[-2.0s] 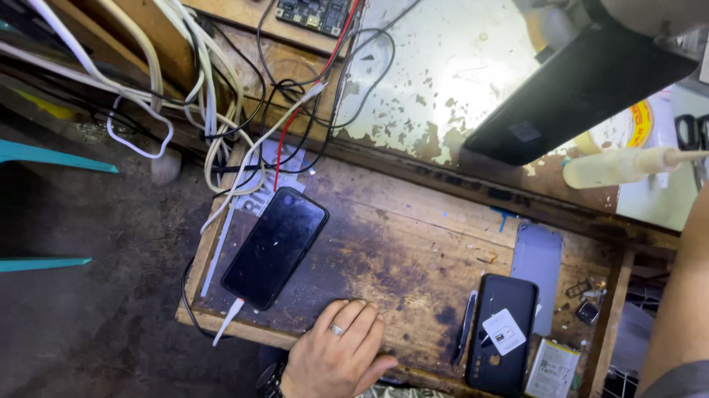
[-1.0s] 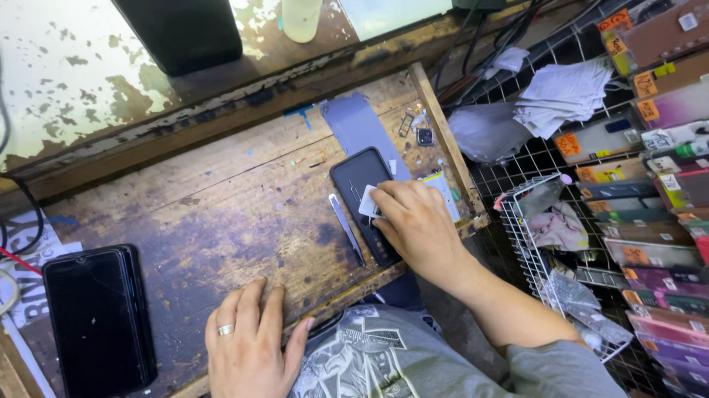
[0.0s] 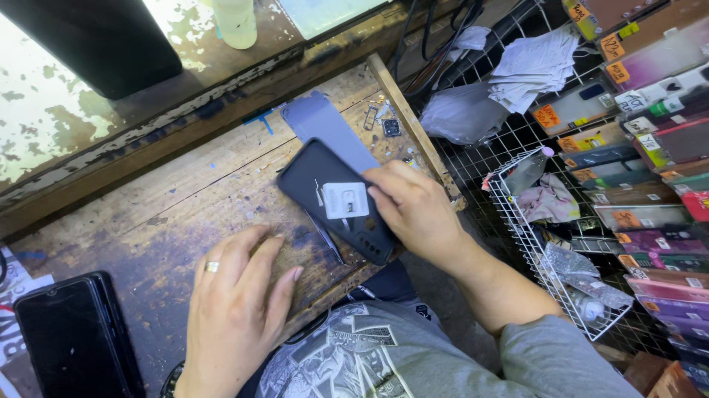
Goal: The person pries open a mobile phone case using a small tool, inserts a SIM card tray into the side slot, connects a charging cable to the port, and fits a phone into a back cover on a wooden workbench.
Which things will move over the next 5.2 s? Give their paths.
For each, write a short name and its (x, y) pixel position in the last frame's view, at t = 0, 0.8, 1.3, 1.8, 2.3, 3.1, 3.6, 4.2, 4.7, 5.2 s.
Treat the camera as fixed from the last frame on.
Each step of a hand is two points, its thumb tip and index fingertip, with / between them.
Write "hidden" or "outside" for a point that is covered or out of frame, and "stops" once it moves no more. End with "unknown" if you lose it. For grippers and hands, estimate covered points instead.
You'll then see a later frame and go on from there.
black phone case: (336, 201) (246, 265) (244, 266) (245, 267) (238, 263) (291, 222) stops
white SIM card holder: (346, 200) (248, 259) (248, 259) (248, 259) (248, 259) (248, 259) (248, 259) hidden hidden hidden
metal tweezers: (330, 243) (330, 243) (330, 243) (330, 243) (330, 243) (320, 212) (317, 200) (336, 191) (282, 174) (281, 175)
small SIM tray: (370, 117) (370, 117) (370, 117) (370, 117) (370, 117) (370, 117) (389, 117) (409, 101) (407, 51) outside
left hand: (294, 274)/(277, 240) (252, 303)/(218, 277) (226, 296)/(206, 277) (214, 292)/(187, 275) (221, 295)/(189, 277) (329, 265)/(341, 230) (339, 252)/(346, 222) (316, 208)/(324, 180) (288, 193)/(274, 172) (280, 193)/(268, 172)
right hand: (374, 192)/(367, 176) (333, 201)/(327, 188) (374, 189)/(368, 177) (330, 261)/(328, 236) (368, 213)/(358, 199) (410, 123)/(409, 110) (396, 120)/(404, 101) (407, 100)/(415, 92) (434, 109)/(424, 104) outside

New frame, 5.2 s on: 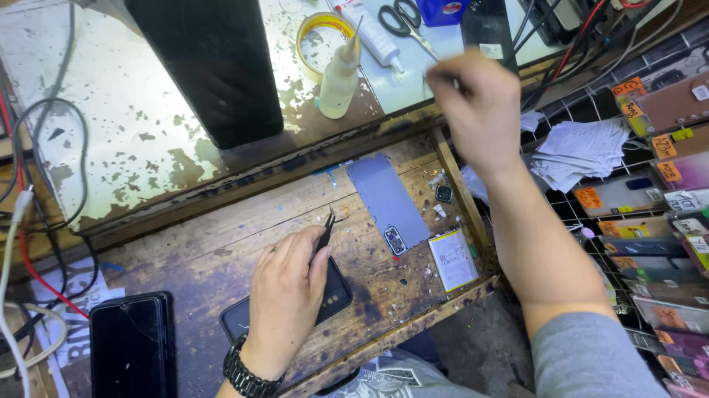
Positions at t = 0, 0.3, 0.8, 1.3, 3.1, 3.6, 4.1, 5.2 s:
metal tweezers: (326, 232) (324, 225) (323, 222) (321, 217) hidden hidden hidden hidden
left hand: (326, 252)/(319, 232) (321, 247)/(314, 226) (322, 244)/(316, 225) (321, 237)/(314, 218) (339, 256)/(324, 232) (337, 254)/(320, 230) (332, 247)/(319, 230) (340, 248)/(329, 230)
right hand: (438, 79)/(435, 72) outside outside unknown

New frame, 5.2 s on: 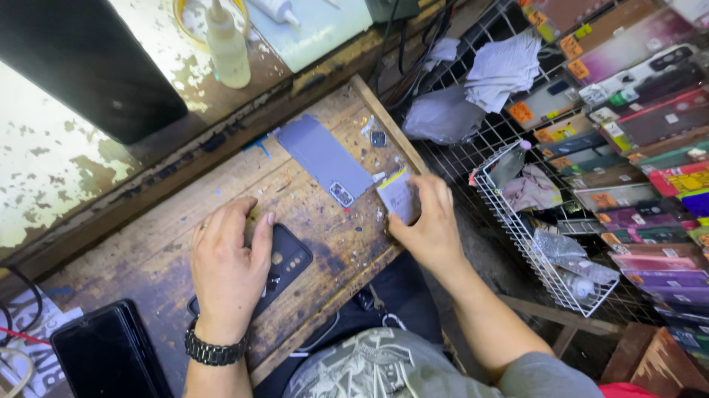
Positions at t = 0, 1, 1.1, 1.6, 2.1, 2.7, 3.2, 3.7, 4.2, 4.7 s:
phone battery with yellow edges: (399, 197) (327, 147) stops
small white scrap: (378, 176) (378, 176) (378, 176) (378, 137) (356, 67) (363, 72) (371, 52) hidden hidden hidden
left hand: (269, 220)/(254, 206) (276, 219)/(260, 206) (275, 220)/(260, 207) (274, 224)/(258, 209) (276, 227)/(245, 198) (279, 225)/(249, 197) (280, 223)/(250, 196) (284, 228)/(255, 203) (284, 229)/(254, 206) (276, 232)/(252, 223)
right hand: (392, 218)/(410, 182) (386, 180)/(382, 165) (385, 175)/(383, 159) (381, 141)/(380, 128) (354, 71)/(346, 55) (358, 77)/(353, 62) (368, 53)/(363, 40) outside outside unknown

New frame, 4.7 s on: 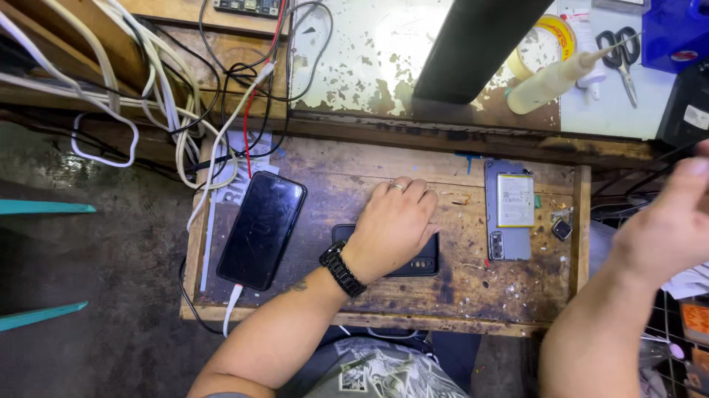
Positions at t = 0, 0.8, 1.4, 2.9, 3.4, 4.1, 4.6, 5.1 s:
black smartphone: (261, 230) (261, 230) (255, 222) (353, 234) (356, 238) (355, 241) (354, 240) (342, 249)
white charging cable: (232, 307) (232, 307) (232, 307) (366, 345) (361, 340) (359, 342) (360, 342) (352, 354)
left hand: (434, 229)/(428, 208) (429, 228)/(427, 206) (279, 255)/(232, 214) (325, 220)/(395, 235) (325, 222)/(393, 238) (325, 226)/(391, 238) (324, 227)/(391, 237) (341, 272)/(376, 249)

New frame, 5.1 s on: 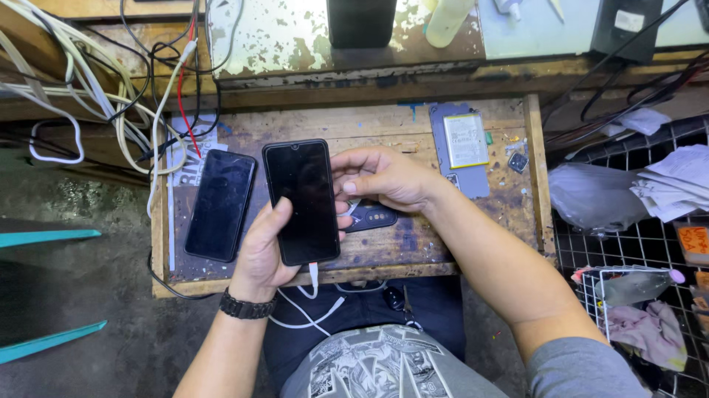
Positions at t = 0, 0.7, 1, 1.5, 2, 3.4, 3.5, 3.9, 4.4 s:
black phone case: (371, 216) (371, 216) (371, 216) (371, 216) (371, 216) (342, 171) (349, 171) (310, 179) (310, 179)
black smartphone: (301, 201) (201, 216) (208, 205) (210, 198) (212, 198) (212, 198) (212, 198) (210, 190) (275, 204)
white charging cable: (315, 280) (217, 294) (206, 304) (215, 271) (215, 271) (215, 271) (215, 271) (215, 271) hidden
left hand: (287, 206)/(325, 188) (216, 218)/(194, 192) (217, 212)/(179, 188) (238, 215)/(181, 189) (297, 222)/(274, 201) (340, 104)/(332, 105) (320, 112)/(311, 109) (254, 208)/(199, 168) (289, 230)/(263, 177)
right hand: (347, 190)/(321, 174) (344, 186)/(325, 167) (345, 187)/(326, 168) (344, 189)/(325, 168) (357, 162)/(342, 144) (359, 170)/(354, 157) (359, 167)/(355, 156) (363, 160)/(359, 148) (374, 146)/(371, 132)

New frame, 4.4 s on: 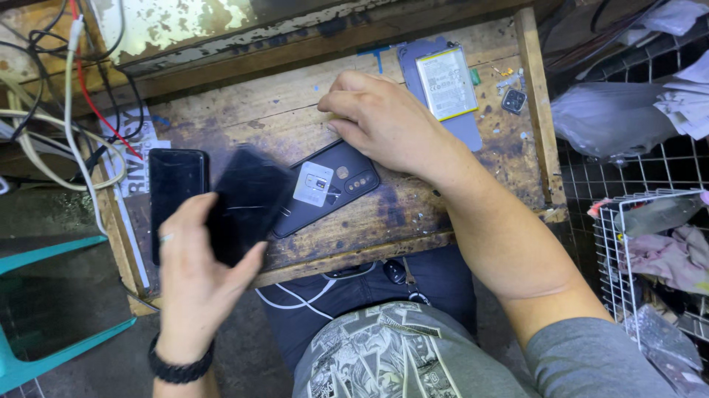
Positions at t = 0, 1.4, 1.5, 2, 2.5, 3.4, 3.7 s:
black smartphone: (244, 205) (293, 193) (297, 193) (300, 200) (290, 217) (283, 230) (286, 217)
white charging cable: hidden (242, 236) (248, 236) (253, 243) (240, 266) (228, 285) (214, 296)
left hand: (256, 244)/(205, 195) (264, 246)/(243, 223) (258, 241)/(247, 228) (266, 243)/(256, 237) (252, 260)/(243, 257) (243, 280)/(229, 275) (239, 289)/(227, 279)
right hand: (333, 126)/(326, 108) (342, 202)/(293, 152) (342, 203)/(293, 152) (348, 205)/(293, 160) (345, 221)/(279, 171) (335, 235)/(266, 192) (338, 226)/(273, 180)

